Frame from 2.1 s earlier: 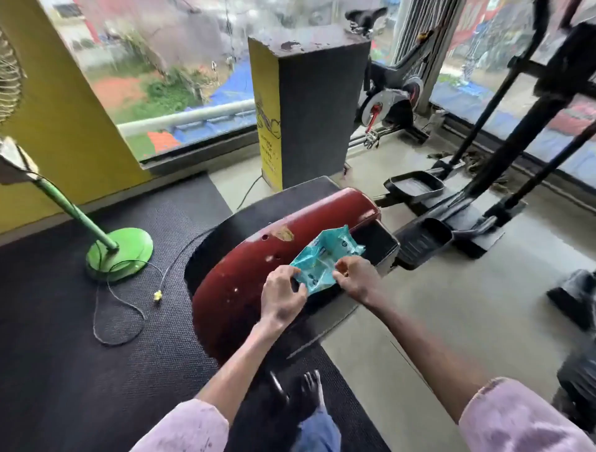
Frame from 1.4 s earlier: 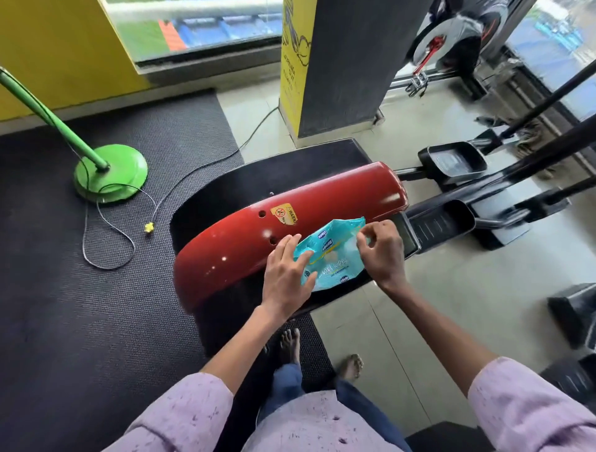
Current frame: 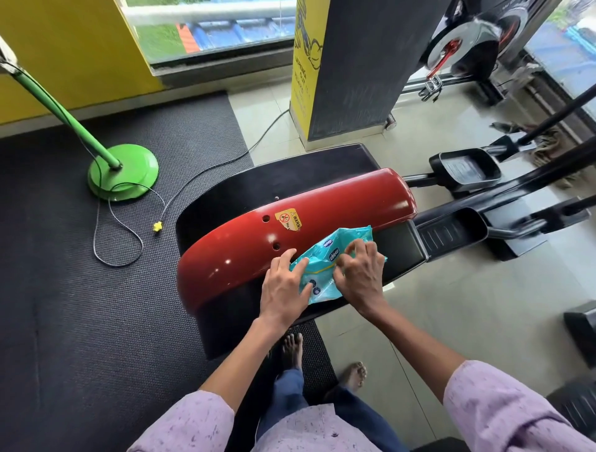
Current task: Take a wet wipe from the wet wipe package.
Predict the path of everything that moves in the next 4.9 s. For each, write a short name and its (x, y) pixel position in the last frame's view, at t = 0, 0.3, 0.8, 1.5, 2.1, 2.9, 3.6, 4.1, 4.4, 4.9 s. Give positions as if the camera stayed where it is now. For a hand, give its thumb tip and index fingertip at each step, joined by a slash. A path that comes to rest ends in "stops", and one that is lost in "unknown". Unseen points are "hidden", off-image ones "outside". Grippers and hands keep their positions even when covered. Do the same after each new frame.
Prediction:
teal wet wipe package: (332, 262) (333, 268) (338, 267) (443, 300) stops
white wet wipe: hidden hidden (352, 263) (430, 247) (523, 263) (544, 261) (542, 252) outside outside outside
left hand: (308, 287)/(301, 262) (307, 278)/(297, 270) (308, 272)/(302, 262) (409, 235)/(410, 233) (531, 269)/(500, 245) (521, 227)/(514, 237) (534, 233)/(536, 220) (559, 210)/(569, 180) (538, 199)/(572, 181) outside
right hand: (340, 269)/(344, 268) (343, 269)/(345, 268) (363, 255)/(363, 257) (444, 213)/(443, 203) (527, 230)/(544, 233) outside/(559, 245) (585, 252)/(575, 226) outside outside outside

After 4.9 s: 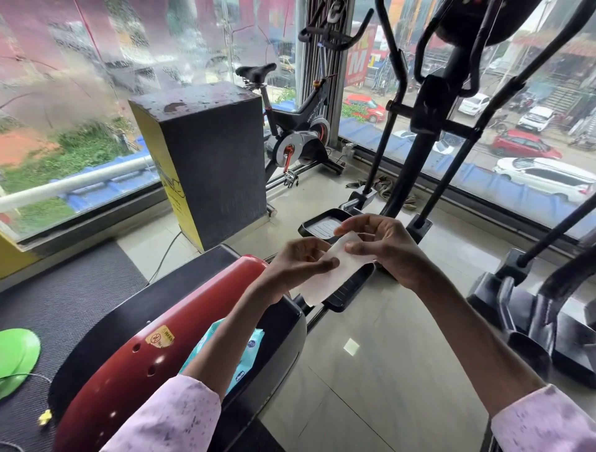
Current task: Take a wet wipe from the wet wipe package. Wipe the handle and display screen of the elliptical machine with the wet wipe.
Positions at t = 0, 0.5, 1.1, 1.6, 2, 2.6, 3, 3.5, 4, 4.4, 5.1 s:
white wet wipe: (335, 269) (320, 276) (319, 289) (346, 247) (337, 256) (341, 261) (335, 266) (335, 255) (339, 255) (375, 225) (553, 58)
left hand: (338, 264)/(333, 258) (319, 255)/(317, 258) (310, 266)/(314, 269) (327, 244)/(337, 240) (311, 250)/(332, 241) (335, 254)/(330, 249) (326, 263)/(322, 263) (321, 261)/(326, 254) (328, 255)/(327, 252) (353, 223)/(343, 211) (530, 47)/(526, 50)
right hand: (347, 250)/(342, 230) (332, 266)/(320, 264) (328, 282)/(324, 280) (361, 246)/(361, 218) (366, 245)/(362, 221) (338, 259)/(340, 236) (332, 270)/(327, 269) (345, 260)/(339, 252) (342, 252)/(345, 239) (375, 224)/(375, 213) (559, 56)/(560, 45)

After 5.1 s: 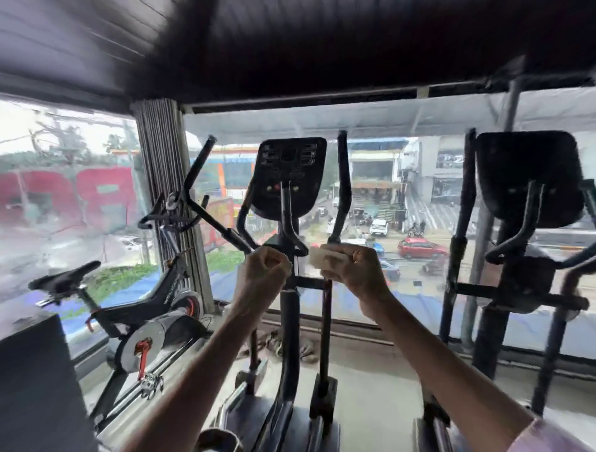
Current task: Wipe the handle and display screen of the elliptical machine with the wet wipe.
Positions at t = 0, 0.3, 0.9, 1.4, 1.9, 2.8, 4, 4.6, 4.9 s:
white wet wipe: (324, 258) (340, 194) (347, 136) (341, 133) (335, 137) hidden hidden hidden (337, 145)
left hand: (289, 261)/(290, 261) (296, 200)/(299, 201) (302, 174)/(297, 170) (286, 189)/(287, 189) stops
right hand: (327, 256)/(323, 245) (343, 198)/(336, 188) (353, 138)/(345, 131) (344, 134)/(339, 129) (341, 138)/(337, 138) (339, 147)/(335, 143) (337, 140)/(340, 136) (327, 125)/(337, 138) (339, 118)/(337, 139)

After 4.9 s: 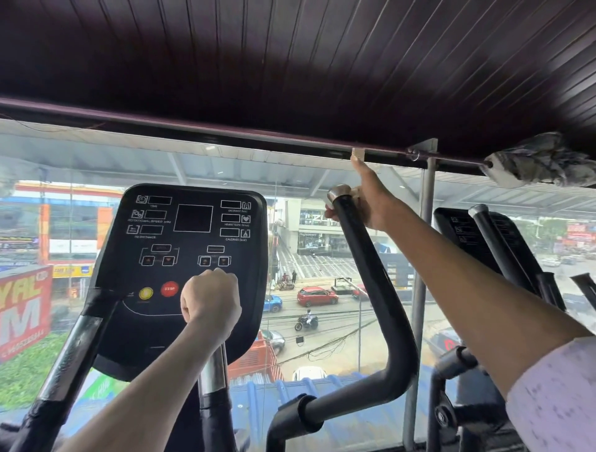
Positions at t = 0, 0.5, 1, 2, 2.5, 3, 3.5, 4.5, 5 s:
white wet wipe: (331, 209) (330, 185) (334, 190) (343, 201) (345, 201) (338, 194) (339, 197) hidden hidden
left hand: (211, 311)/(212, 307) (214, 310)/(213, 307) (206, 319)/(209, 311) (205, 316)/(209, 311) (205, 316)/(210, 309) (211, 310)/(214, 303) (216, 308)/(216, 304) (220, 301)/(221, 299) (224, 295)/(220, 295)
right hand: (345, 156)/(328, 196) (330, 162)/(329, 195) (323, 202)/(336, 193) (333, 219)/(348, 197) (353, 218)/(352, 205) (341, 227)/(350, 202) (347, 221)/(355, 196) (353, 217)/(356, 205) (356, 223)/(359, 211)

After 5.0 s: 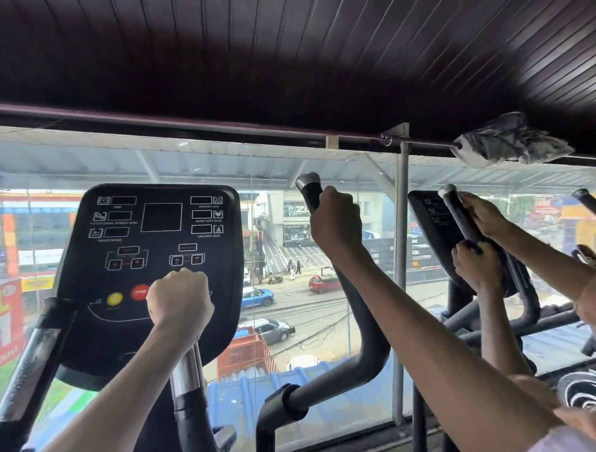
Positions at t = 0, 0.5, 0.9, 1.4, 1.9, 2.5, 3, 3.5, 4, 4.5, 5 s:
white wet wipe: hidden hidden hidden (315, 205) (310, 187) (301, 184) hidden hidden hidden (320, 202) (333, 220)
left hand: (197, 293)/(192, 294) (196, 293)/(193, 290) (191, 297)/(191, 297) (182, 308)/(189, 302) (184, 307)/(188, 299) (180, 306)/(186, 298) (189, 297)/(190, 292) (189, 299)/(189, 294) (192, 297)/(188, 294) (189, 298)/(186, 296) (194, 297)/(187, 296)
right hand: (326, 210)/(328, 199) (320, 230)/(309, 193) (307, 211)/(302, 209) (330, 233)/(321, 220) (323, 232)/(316, 217) (311, 223)/(312, 203) (301, 226)/(313, 219) (310, 219)/(317, 221) (314, 215)/(307, 216) (329, 248)/(325, 213) (341, 251)/(343, 224)

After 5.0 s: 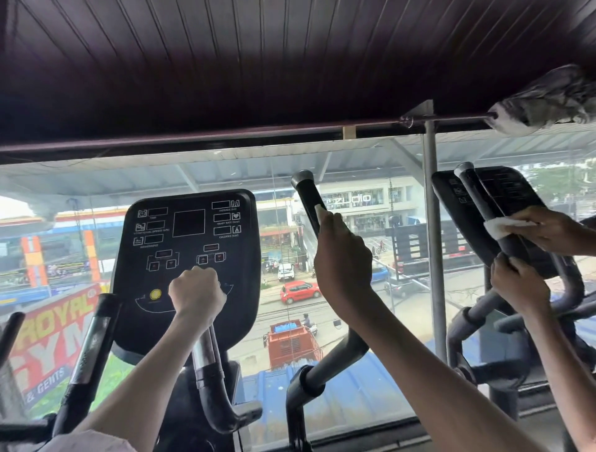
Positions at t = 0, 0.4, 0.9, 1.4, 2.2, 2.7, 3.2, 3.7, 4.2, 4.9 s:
white wet wipe: (321, 212) hidden hidden hidden hidden hidden hidden (317, 207) (305, 214) (312, 241)
right hand: (330, 241)/(331, 215) (311, 211)/(318, 197) (320, 207)/(320, 210) (320, 193)/(314, 205) (329, 255)/(339, 237) (339, 241)/(337, 250) (351, 242)/(348, 230) (317, 205)/(320, 189) (322, 220)/(308, 219) (331, 221)/(331, 230)

